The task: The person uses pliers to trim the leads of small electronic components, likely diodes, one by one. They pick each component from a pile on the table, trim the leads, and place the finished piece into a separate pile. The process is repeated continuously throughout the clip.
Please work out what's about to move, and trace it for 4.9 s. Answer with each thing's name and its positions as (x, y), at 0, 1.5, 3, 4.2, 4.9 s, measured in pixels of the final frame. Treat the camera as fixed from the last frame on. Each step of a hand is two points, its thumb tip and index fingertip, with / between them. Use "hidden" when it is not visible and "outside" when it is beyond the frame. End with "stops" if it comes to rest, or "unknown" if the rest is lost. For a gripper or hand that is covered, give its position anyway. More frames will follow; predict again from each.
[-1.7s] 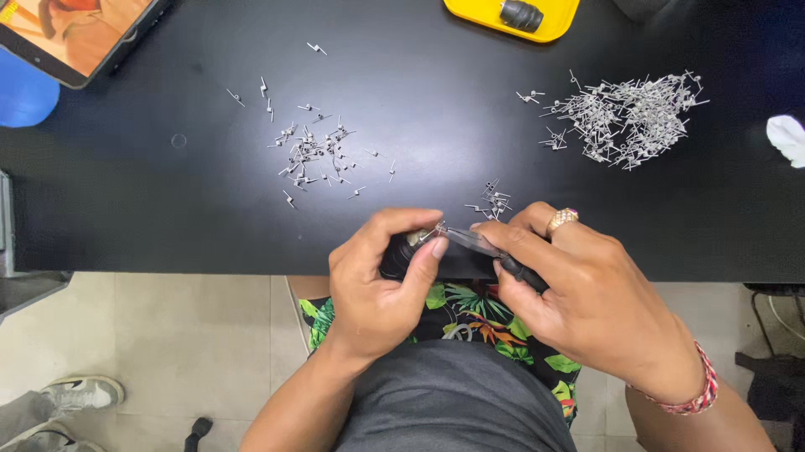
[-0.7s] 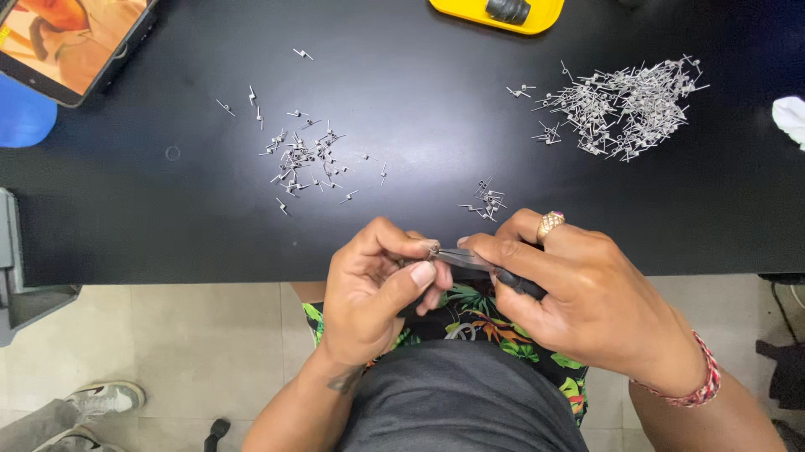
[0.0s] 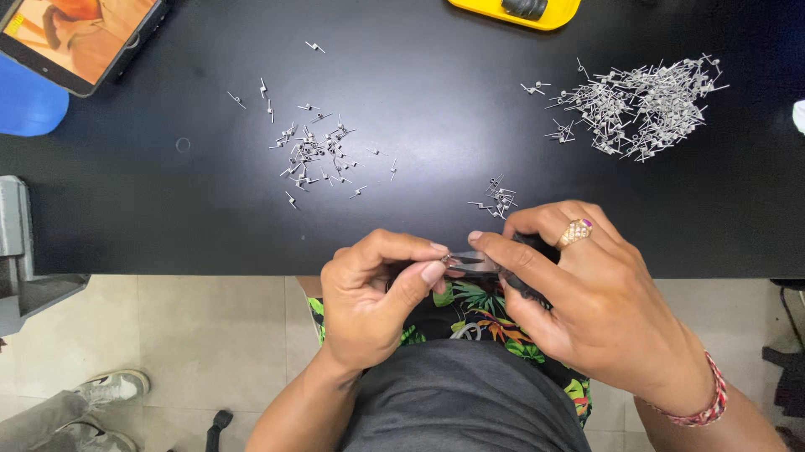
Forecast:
black-handled needle-nose pliers: (501, 267) (486, 275) (483, 284) (519, 219) (513, 249)
black chuck with thin metal pin: (400, 270) (393, 276) (386, 291) (395, 260) (392, 272)
small metal spring with leads: (449, 261) (435, 265) (433, 282) hidden hidden
small metal spring with leads: hidden hidden hidden (462, 221) (420, 225)
left hand: (439, 263)/(440, 255) (423, 257)/(426, 261) (425, 286)/(423, 280) (426, 249)/(433, 233) (412, 233)/(421, 223)
right hand: (508, 270)/(480, 243) (498, 276)/(465, 256) (498, 285)/(466, 255) (475, 223)/(497, 221) (493, 254)/(481, 231)

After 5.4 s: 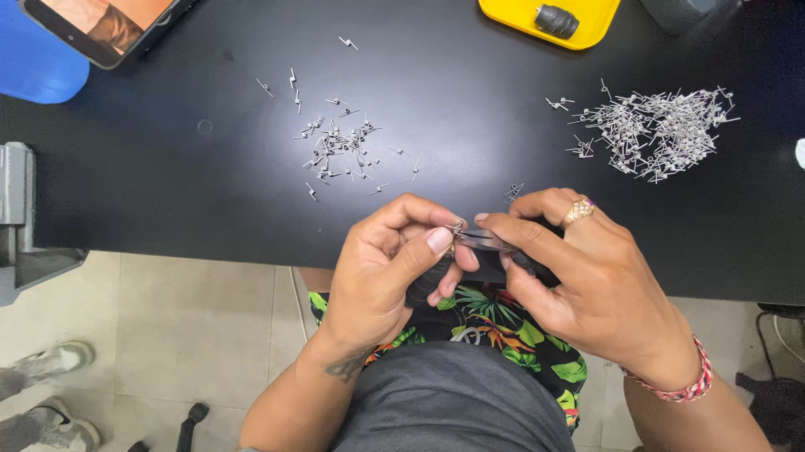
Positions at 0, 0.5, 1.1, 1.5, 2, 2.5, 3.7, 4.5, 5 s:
black-handled needle-nose pliers: (509, 249) (511, 256) (510, 259) (511, 261) (520, 258) (506, 267) (517, 267) (563, 259) (632, 243)
black chuck with thin metal pin: (430, 272) (411, 252) (414, 276) (421, 285) (415, 262) (406, 265) (411, 263) (320, 224) hidden
small metal spring with leads: (457, 230) (455, 227) (457, 238) (459, 244) (452, 247) (454, 249) (450, 254) hidden hidden
left hand: (446, 235)/(454, 231) (454, 242)/(460, 220) (447, 248)/(446, 243) (450, 256)/(449, 244) (449, 262)/(442, 256) (443, 247)/(445, 246) (443, 263)/(441, 232) (363, 199)/(361, 196) (402, 187)/(403, 170)
right hand: (508, 253)/(485, 223) (515, 268)/(490, 233) (503, 274)/(477, 244) (502, 273)/(482, 248) (515, 263)/(493, 236) (503, 270)/(478, 246) (523, 269)/(497, 245) (549, 268)/(541, 238) (610, 237)/(623, 231)

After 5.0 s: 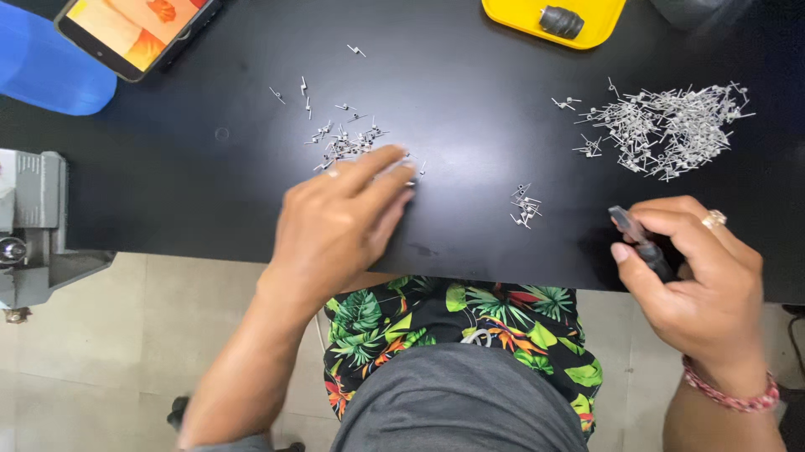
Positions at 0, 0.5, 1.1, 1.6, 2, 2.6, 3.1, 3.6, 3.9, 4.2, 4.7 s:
black-handled needle-nose pliers: (642, 242) (571, 257) (524, 219) (553, 223) (587, 217) (554, 249) (534, 248) (532, 241) (539, 246) (541, 247) (545, 253)
black chuck with thin metal pin: hidden hidden (425, 245) (432, 250) (459, 255) (452, 263) (452, 268) (450, 268) (454, 268) (455, 272) (445, 252)
small metal spring with leads: hidden hidden hidden hidden (519, 238) (482, 216) (484, 223) (482, 225) (484, 226) stops
left hand: (408, 188)/(409, 172) (370, 142)/(371, 136) (447, 239)/(452, 216) (462, 238)/(469, 220) (505, 246)/(507, 240) (471, 226)/(479, 219) (475, 229)/(477, 224) (474, 231)/(476, 229) (474, 230)/(479, 228) (477, 235)/(487, 228) (487, 240)/(491, 215)
right hand: (619, 236)/(632, 230) (562, 250)/(551, 244) (540, 222)/(516, 211) (553, 217)/(537, 209) (533, 235)/(560, 221) (548, 248)/(530, 227) (533, 253)/(502, 225) (542, 239)/(518, 215) (543, 243)/(513, 223) (542, 244)/(517, 224) (546, 261)/(519, 232)

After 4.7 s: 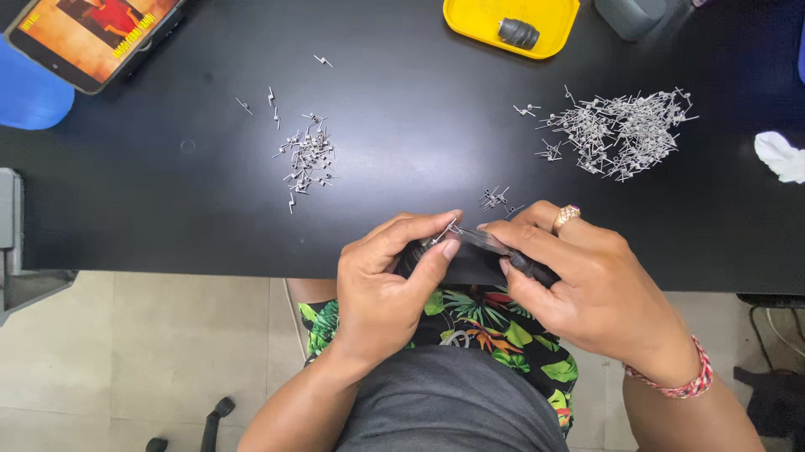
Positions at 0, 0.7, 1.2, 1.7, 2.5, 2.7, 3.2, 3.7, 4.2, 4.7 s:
black-handled needle-nose pliers: (508, 254) (503, 260) (495, 277) (509, 267) (482, 289) (563, 239) (517, 224) (540, 253) (528, 257) (490, 247)
black chuck with thin metal pin: (413, 256) (413, 267) (418, 289) (408, 282) (385, 288) (313, 241) (344, 230) (430, 273) (413, 262) (408, 271)
small metal spring with leads: (453, 226) (451, 239) (445, 266) (430, 251) (435, 286) hidden hidden hidden hidden hidden
small metal spring with leads: hidden hidden hidden hidden hidden hidden hidden (484, 261) (460, 243) (431, 225)
left hand: (453, 244)/(455, 219) (455, 256)/(438, 239) (436, 261)/(440, 258) (422, 254)/(425, 249) (428, 285)/(425, 280) (361, 226)/(352, 219) (378, 231)/(378, 204) (474, 266)/(474, 261) (450, 250)/(456, 240) (425, 236)/(425, 231)
right hand: (510, 261)/(483, 234) (501, 266)/(477, 245) (497, 278)/(475, 264) (516, 267)/(487, 242) (491, 284)/(471, 262) (553, 241)/(541, 218) (525, 217)/(508, 215) (494, 259)/(510, 251) (497, 264)/(494, 243) (500, 252)/(473, 222)

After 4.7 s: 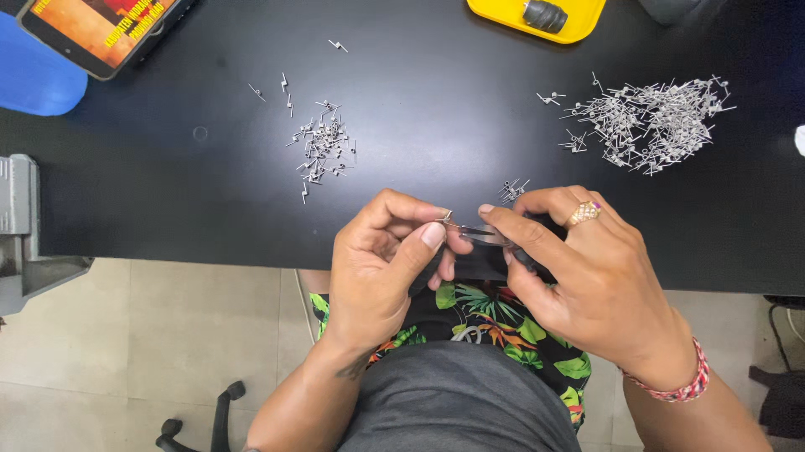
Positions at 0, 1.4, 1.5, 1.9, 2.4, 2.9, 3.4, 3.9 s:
black-handled needle-nose pliers: (507, 242) (501, 263) (501, 266) (505, 264) (515, 256) (502, 261) (572, 216) (529, 203)
black chuck with thin metal pin: (421, 266) (413, 266) (412, 268) (419, 261) (408, 255) (403, 261) (314, 213) (371, 235)
small metal spring with leads: (447, 218) (450, 239) (449, 242) (452, 243) (445, 239) (451, 253) hidden hidden
left hand: (439, 230)/(440, 225) (439, 232)/(440, 242) (439, 236)/(440, 243) (448, 258)/(429, 258) (437, 245)/(440, 241) (441, 258)/(442, 253) (357, 181)/(343, 166) (411, 217)/(413, 205)
right hand: (516, 247)/(490, 216) (506, 265)/(472, 239) (502, 270)/(471, 242) (509, 267)/(475, 243) (520, 260)/(492, 228) (506, 261)/(482, 232) (562, 224)/(556, 203) (547, 202)/(526, 193)

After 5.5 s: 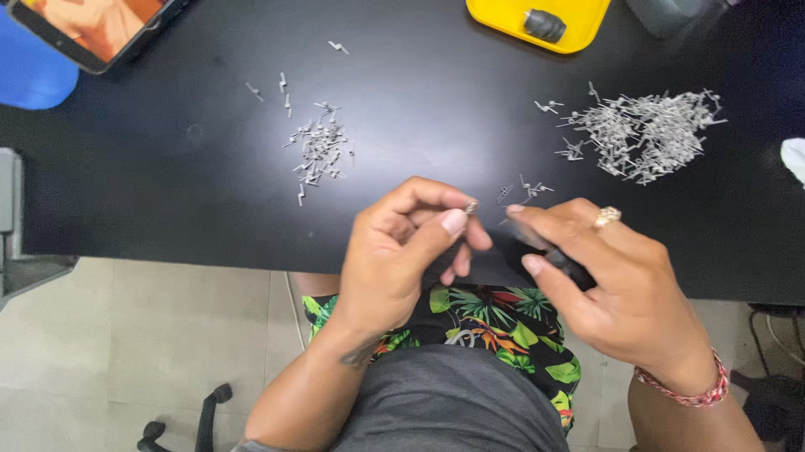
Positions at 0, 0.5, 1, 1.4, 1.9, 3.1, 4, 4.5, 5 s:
black-handled needle-nose pliers: (546, 249) (520, 242) (521, 246) (522, 247) (522, 251) (520, 263) (506, 274) (511, 274) (524, 263)
black chuck with thin metal pin: (435, 252) (440, 262) (439, 268) (442, 269) (422, 254) (424, 262) (418, 273) (430, 287) (415, 267)
small metal spring with leads: (472, 207) (469, 214) (471, 223) (473, 223) (469, 218) (464, 243) (457, 255) (458, 254) (452, 249)
left hand: (464, 219)/(469, 212) (456, 223)/(464, 216) (460, 227)/(467, 225) (463, 230)/(470, 225) (465, 233)/(468, 210) (458, 263)/(459, 252) (444, 247)/(447, 255) (453, 271)/(436, 270) (445, 258)/(441, 221)
right hand: (529, 256)/(518, 217) (527, 240)/(499, 212) (523, 246)/(491, 215) (523, 251)/(494, 218) (523, 261)/(502, 225) (518, 270)/(492, 238) (506, 281)/(480, 252) (506, 279)/(485, 249) (533, 267)/(502, 236)

